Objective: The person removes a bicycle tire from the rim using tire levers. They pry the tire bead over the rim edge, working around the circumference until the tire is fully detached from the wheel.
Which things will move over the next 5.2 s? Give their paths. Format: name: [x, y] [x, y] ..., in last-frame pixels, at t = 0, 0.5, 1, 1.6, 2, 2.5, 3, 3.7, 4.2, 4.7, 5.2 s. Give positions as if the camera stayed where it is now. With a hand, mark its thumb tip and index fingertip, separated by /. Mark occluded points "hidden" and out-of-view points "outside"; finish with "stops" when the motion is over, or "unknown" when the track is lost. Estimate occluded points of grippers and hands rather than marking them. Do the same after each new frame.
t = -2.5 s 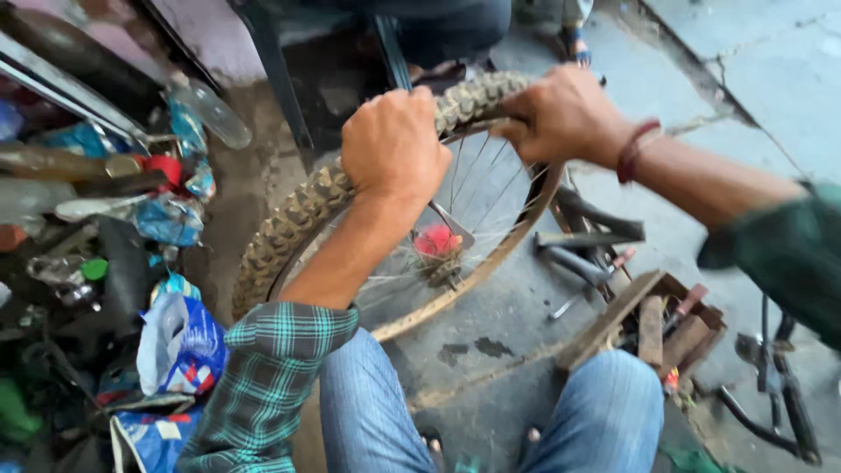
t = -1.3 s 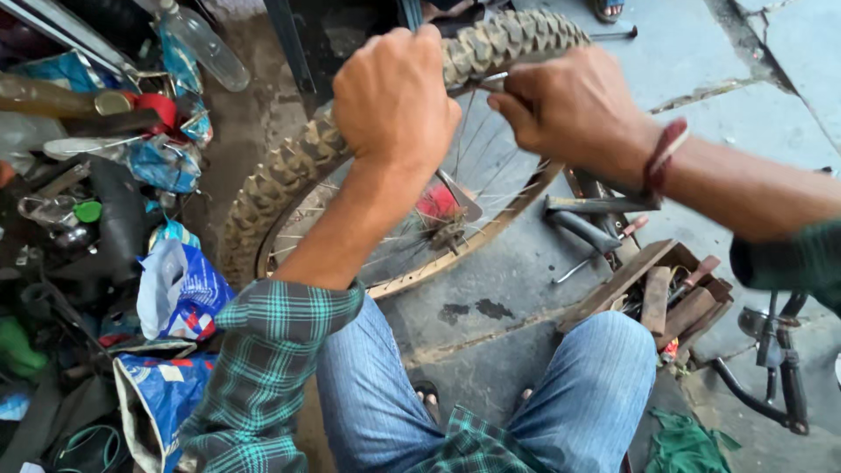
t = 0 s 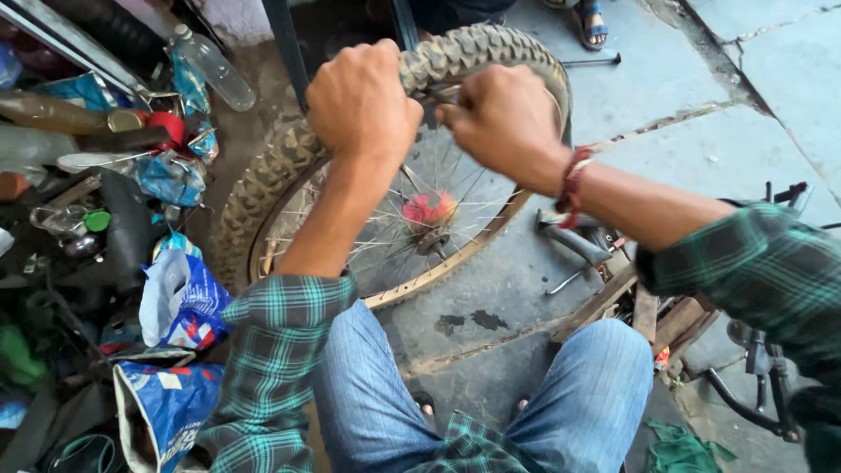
bicycle wheel with knobby tire: [414, 197] [406, 200] [424, 205] [440, 216] [462, 225] [464, 248] [385, 215] [359, 202] [383, 215] [430, 263] [464, 318]
metal tire lever: [407, 173] [406, 172] [416, 160] hidden hidden hidden [412, 250] [416, 246] [440, 279] [478, 366] [498, 463]
metal tire lever: [449, 92] [441, 93] [466, 107] [495, 115] [511, 146] [559, 258] [512, 248] [511, 227] [552, 255] [601, 374] outside
left hand: [392, 93]/[385, 77] [395, 93]/[385, 76] [425, 104]/[406, 77] [466, 101]/[450, 67] [489, 123]/[499, 77] [507, 162]/[531, 112] [443, 258]/[392, 138] [414, 172]/[389, 151] [436, 197]/[416, 182] [491, 293]/[461, 264] [520, 404]/[490, 355]
right hand: [443, 115]/[473, 119] [434, 112]/[462, 119] [481, 124]/[478, 109] [502, 131]/[503, 119] [512, 155]/[510, 141] [500, 228]/[534, 167] [492, 183]/[483, 129] [503, 135]/[481, 140] [537, 156]/[516, 171] [598, 266]/[569, 269] [642, 397]/[600, 383]

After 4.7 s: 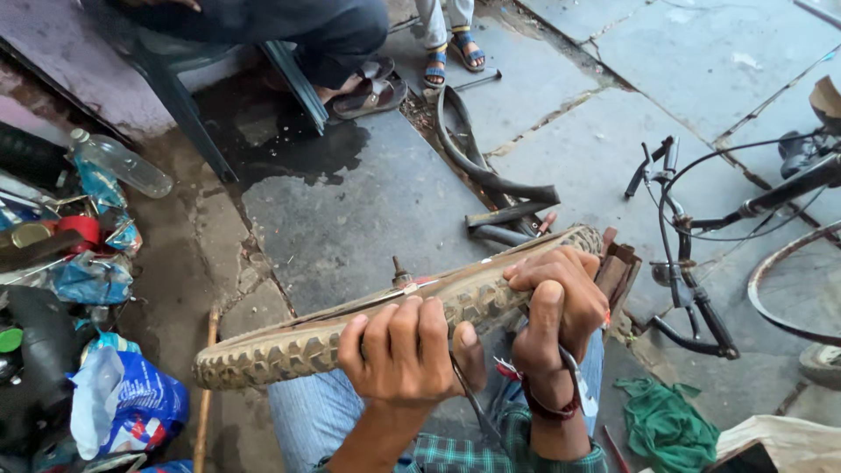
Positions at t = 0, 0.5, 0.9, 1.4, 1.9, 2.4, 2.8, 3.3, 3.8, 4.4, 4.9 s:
bicycle wheel with knobby tire: [401, 313] [444, 354] [461, 372] [457, 403] [463, 408] [462, 396] [469, 398] [456, 356] [430, 297] [409, 267] [433, 275]
metal tire lever: [469, 394] outside outside outside outside outside outside [485, 256] [416, 138] [400, 98] [437, 139]
metal tire lever: [572, 368] outside outside [665, 462] [640, 451] [641, 435] [639, 382] [590, 236] [489, 148] [472, 113] [504, 128]
left hand: [463, 324]/[428, 304] [513, 416]/[475, 379] [530, 433]/[493, 396] [534, 434]/[496, 392] [521, 430]/[477, 391] [517, 417]/[482, 382] [517, 366]/[485, 381] [486, 262]/[454, 261] [414, 175]/[403, 174] [400, 133]/[387, 134] [475, 173]/[430, 173]
right hand: [544, 278]/[520, 283] [609, 377]/[572, 374] [624, 392]/[592, 390] [607, 368]/[588, 373] [582, 362]/[575, 374] [582, 346]/[574, 359] [575, 316]/[577, 335] [537, 240]/[549, 253] [471, 176]/[483, 178] [456, 139]/[462, 142] [478, 160]/[487, 168]

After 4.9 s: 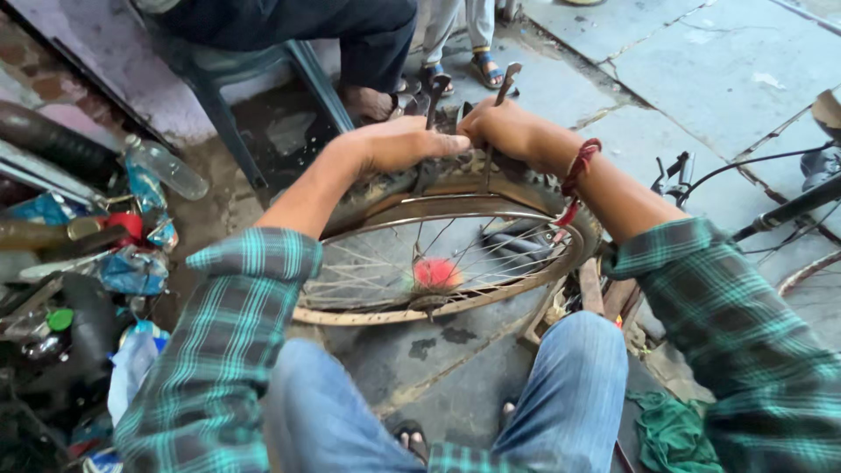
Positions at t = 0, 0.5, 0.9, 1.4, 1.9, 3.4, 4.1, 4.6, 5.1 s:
bicycle wheel with knobby tire: [431, 250] [394, 290] [396, 298] [378, 293] [368, 290] [412, 270] [425, 281] [422, 288] [424, 294]
metal tire lever: [431, 118] [375, 169] [372, 200] [380, 197] [396, 204] [334, 118] hidden hidden hidden
metal tire lever: [497, 112] [389, 95] [390, 109] hidden hidden [421, 173] [362, 139] hidden hidden
left hand: [464, 146]/[427, 153] [408, 167]/[373, 204] [421, 219]/[414, 120] [413, 225]/[425, 150] [422, 241]/[442, 150] [359, 174]/[338, 154] [364, 170]/[352, 168] [353, 196]/[335, 199] [337, 209]/[326, 196]
right hand: [473, 143]/[483, 150] [388, 150]/[380, 150] [391, 171]/[388, 168] [402, 187]/[383, 182] [407, 194]/[394, 159] [427, 158]/[400, 132] [424, 183]/[422, 168] [366, 222]/[362, 209] [319, 233]/[323, 220]

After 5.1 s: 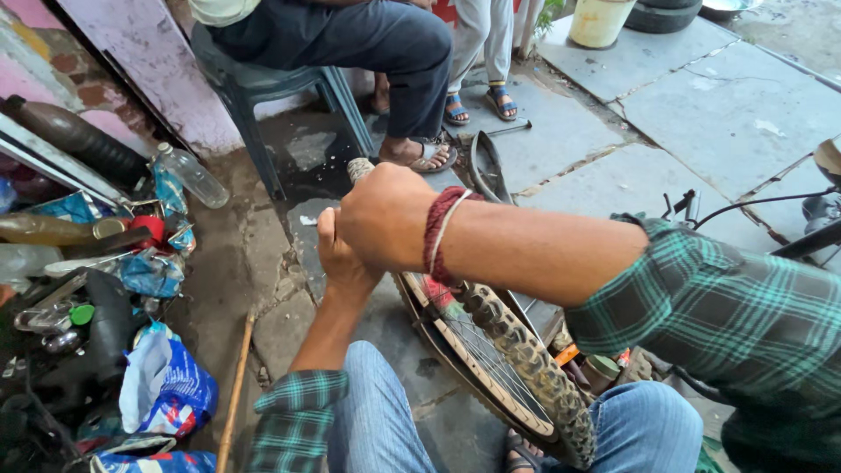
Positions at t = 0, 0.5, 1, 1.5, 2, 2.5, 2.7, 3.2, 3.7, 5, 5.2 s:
bicycle wheel with knobby tire: [467, 309] [465, 309] [468, 292] [477, 293] [480, 304] [497, 294] [512, 305] [493, 325] [502, 313] [492, 314] [499, 300]
metal tire lever: hidden hidden [392, 250] [352, 100] [387, 129] hidden hidden hidden [443, 251] [396, 209] [388, 202]
metal tire lever: hidden hidden hidden hidden hidden [362, 200] [358, 228] [404, 329] [465, 462] [581, 343] [574, 309]
left hand: [385, 223]/[376, 210] [401, 218]/[392, 211] [399, 246]/[395, 246] [366, 135]/[373, 108] [397, 218]/[403, 140] [467, 129]/[461, 152] [466, 159]/[425, 186] [435, 225]/[421, 221] [415, 260]/[396, 262] [447, 244]/[442, 233] [452, 209]/[446, 204]
right hand: [376, 244]/[378, 231] [359, 241]/[368, 241] [427, 207]/[430, 204] [404, 210]/[409, 206] [395, 208]/[407, 201] [407, 219]/[430, 215] [409, 230]/[417, 226] [366, 222]/[368, 243] [445, 396]/[458, 383] [522, 302]/[515, 323] [519, 274]/[507, 298]

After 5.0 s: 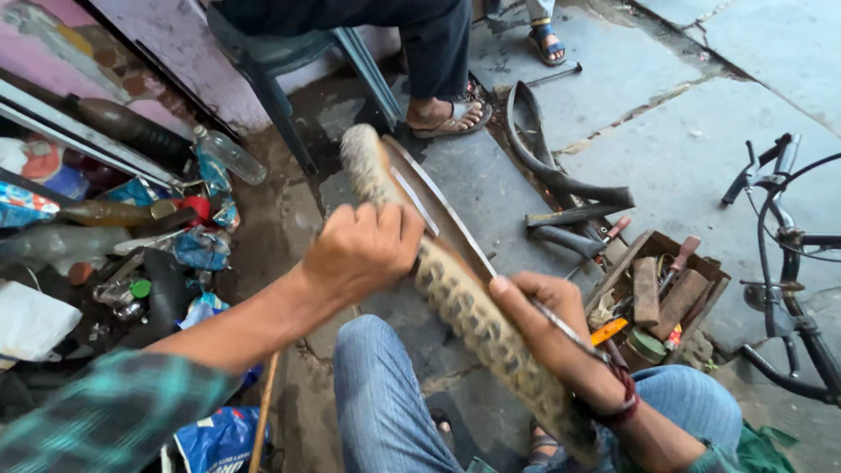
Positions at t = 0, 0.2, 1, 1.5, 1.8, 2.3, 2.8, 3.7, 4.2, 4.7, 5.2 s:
bicycle wheel with knobby tire: [460, 296] [469, 280] [422, 229] [392, 239] [374, 236] [358, 232] [355, 236] [367, 238] [367, 242] [358, 242] [371, 242]
metal tire lever: [349, 186] [339, 179] [400, 51] [329, 115] [329, 121] [361, 85] [364, 92] [366, 99] [370, 102] [356, 105] [357, 105]
metal tire lever: [565, 328] [558, 290] [436, 257] [434, 316] [527, 278] [425, 197] [410, 204] [428, 206] [415, 214] [398, 225] [411, 231]
left hand: [404, 222]/[397, 211] [413, 182]/[406, 177] [429, 90]/[431, 73] [358, 135]/[360, 131] [361, 138]/[362, 137] [385, 124]/[382, 114] [384, 122]/[380, 117] [399, 125]/[391, 121] [396, 120]/[395, 121] [392, 144]/[385, 128] [396, 135]/[389, 126]
right hand: [499, 282]/[496, 303] [496, 251]/[486, 277] [422, 196]/[411, 204] [404, 282]/[388, 267] [502, 246]/[502, 221] [425, 213]/[426, 193] [417, 214]/[429, 211] [437, 227]/[441, 207] [432, 226]/[440, 222] [422, 241]/[428, 228] [411, 249]/[432, 250]

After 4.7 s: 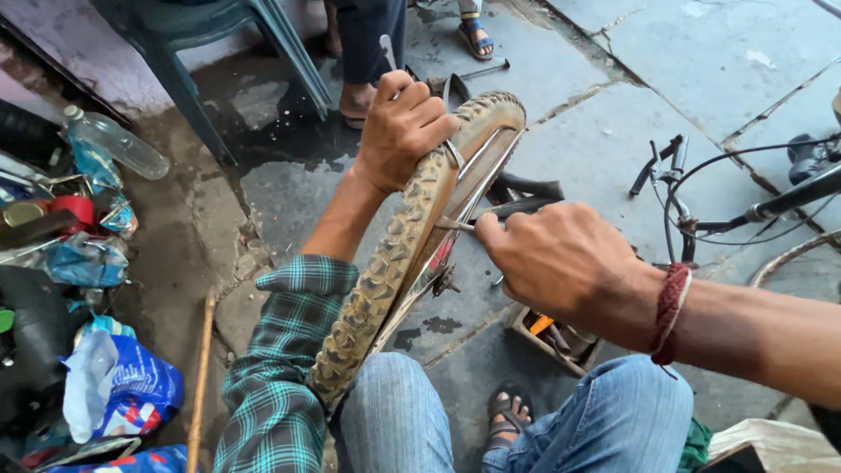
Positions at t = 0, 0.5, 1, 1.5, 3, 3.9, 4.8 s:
metal tire lever: [420, 105] [420, 105] [419, 107] [410, 108] [396, 118] [389, 122] [382, 122]
metal tire lever: [480, 231] [489, 238] [489, 233] [480, 240] [471, 231] [461, 235] hidden
left hand: [463, 147]/[449, 130] [465, 138]/[451, 129] [464, 146]/[452, 132] [456, 142]/[443, 128] [437, 138]/[429, 128] [428, 137]/[423, 128] [413, 131]/[415, 125]
right hand: [513, 247]/[511, 233] [493, 256]/[511, 256] [498, 251]/[512, 250] [491, 258]/[502, 252] [483, 247]/[491, 241] [488, 251]/[494, 249] [454, 225]/[477, 222]

